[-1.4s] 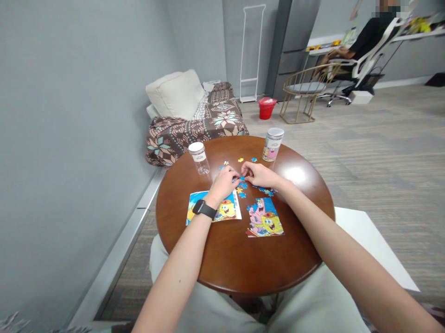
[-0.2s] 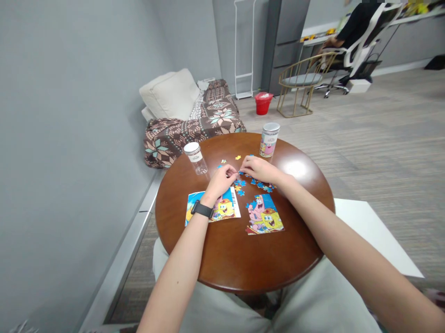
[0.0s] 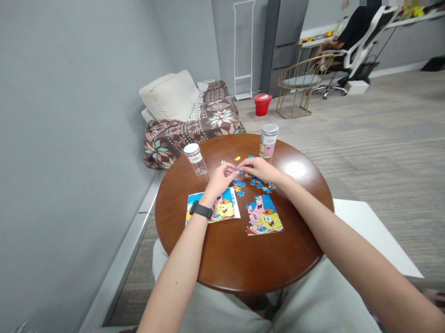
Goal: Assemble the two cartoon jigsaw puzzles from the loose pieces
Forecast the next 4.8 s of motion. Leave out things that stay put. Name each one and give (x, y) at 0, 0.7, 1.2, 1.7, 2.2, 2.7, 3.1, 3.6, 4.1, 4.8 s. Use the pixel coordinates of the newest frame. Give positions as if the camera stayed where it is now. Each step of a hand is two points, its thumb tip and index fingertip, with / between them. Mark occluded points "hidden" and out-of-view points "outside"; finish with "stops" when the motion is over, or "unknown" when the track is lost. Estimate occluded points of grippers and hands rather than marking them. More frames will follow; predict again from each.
blue and pink jigsaw piece: (238, 170) (240, 171) (241, 173) (253, 195) (251, 201) stops
left hand: (239, 172)/(236, 171) (239, 173)/(233, 170) (243, 178)/(233, 176) (246, 211)/(248, 207) (246, 215)/(252, 210) (247, 215)/(251, 209) (247, 215)/(250, 208) (247, 215)/(251, 208) (249, 209)/(253, 200) (243, 191)/(241, 187)
right hand: (239, 169)/(236, 171) (240, 170)/(238, 168) (243, 176)/(241, 174) (254, 196)/(250, 195) (253, 199)/(251, 199) (253, 199)/(251, 199) (253, 199)/(251, 200) (252, 201)/(251, 198) (250, 157)/(253, 167) (244, 166)/(255, 181)

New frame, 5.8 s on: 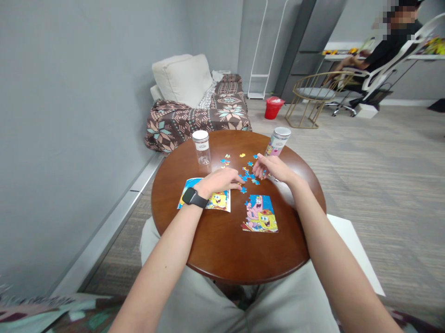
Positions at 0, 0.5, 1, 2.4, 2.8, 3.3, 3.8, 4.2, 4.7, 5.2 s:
left hand: (241, 188)/(243, 186) (235, 182)/(243, 186) (240, 186)/(240, 183) (237, 183)/(239, 182) (238, 183)/(240, 182) (237, 181)/(240, 182) (238, 180)/(237, 170) (238, 180)/(239, 172) (239, 180)/(239, 168) (238, 177)/(239, 172)
right hand: (254, 155)/(254, 173) (254, 170)/(252, 170) (253, 176)/(249, 171) (253, 176)/(249, 172) (253, 177)/(249, 172) (252, 177)/(248, 171) (250, 178)/(246, 165) (248, 183)/(243, 168) (246, 180)/(242, 168) (242, 181)/(237, 169)

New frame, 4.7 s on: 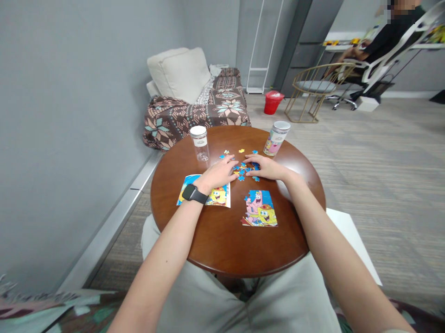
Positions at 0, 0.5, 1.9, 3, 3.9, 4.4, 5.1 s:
right hand: (246, 175)/(241, 164) (241, 177)/(236, 165) (248, 168)/(241, 169) (253, 167)/(243, 167) (250, 167)/(244, 166) (240, 173)/(238, 171) (239, 168)/(239, 168)

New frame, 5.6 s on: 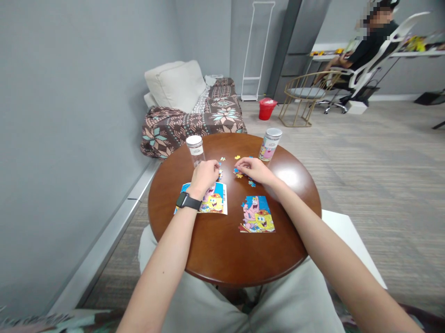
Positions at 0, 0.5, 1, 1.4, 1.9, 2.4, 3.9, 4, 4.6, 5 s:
left hand: (214, 169)/(220, 169) (220, 176)/(224, 178) (218, 172)/(223, 174) (219, 175)/(226, 177) (221, 174)/(226, 176) (222, 174)/(225, 176) (223, 175)/(227, 177) (223, 175)/(227, 177) (223, 175)/(228, 177) (230, 177)/(233, 177)
right hand: (237, 170)/(236, 169) (240, 168)/(239, 166) stops

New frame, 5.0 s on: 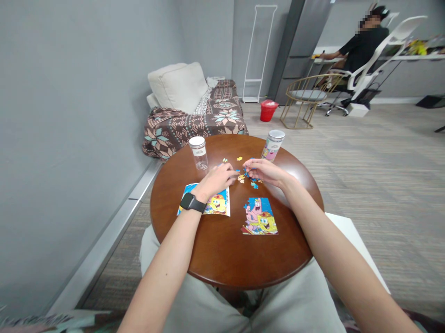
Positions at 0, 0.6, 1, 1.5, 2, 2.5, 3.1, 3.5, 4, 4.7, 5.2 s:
blue patterned jigsaw piece: (245, 168) (244, 167) (252, 165) (248, 168) (248, 167) (251, 166) (250, 166) (249, 167) (247, 168) (246, 169) (240, 176)
small blue jigsaw piece: (238, 171) (238, 179) (237, 182) (236, 184) (235, 187) (236, 186) (236, 182) hidden hidden hidden hidden
right hand: (245, 168)/(245, 167) (245, 167)/(247, 169) (250, 163)/(262, 169) (251, 172)/(248, 166) (255, 172)/(248, 166) (254, 172)/(255, 167) (259, 175)/(251, 169) (256, 173)/(250, 168) (254, 173)/(249, 168) (252, 173)/(248, 169) (245, 181)/(240, 176)

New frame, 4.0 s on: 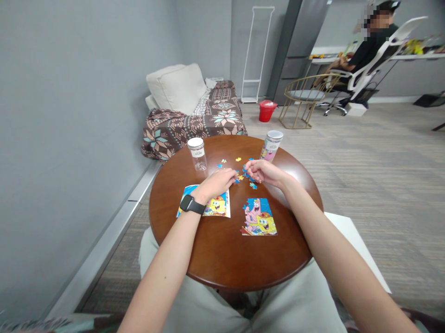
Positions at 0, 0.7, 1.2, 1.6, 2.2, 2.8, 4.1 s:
blue patterned jigsaw piece: (245, 168) (245, 170) (239, 177) (239, 177) hidden hidden (238, 175)
right hand: (253, 173)/(248, 169) (250, 174)/(246, 170) (243, 182)/(239, 177) (242, 181)/(239, 177) stops

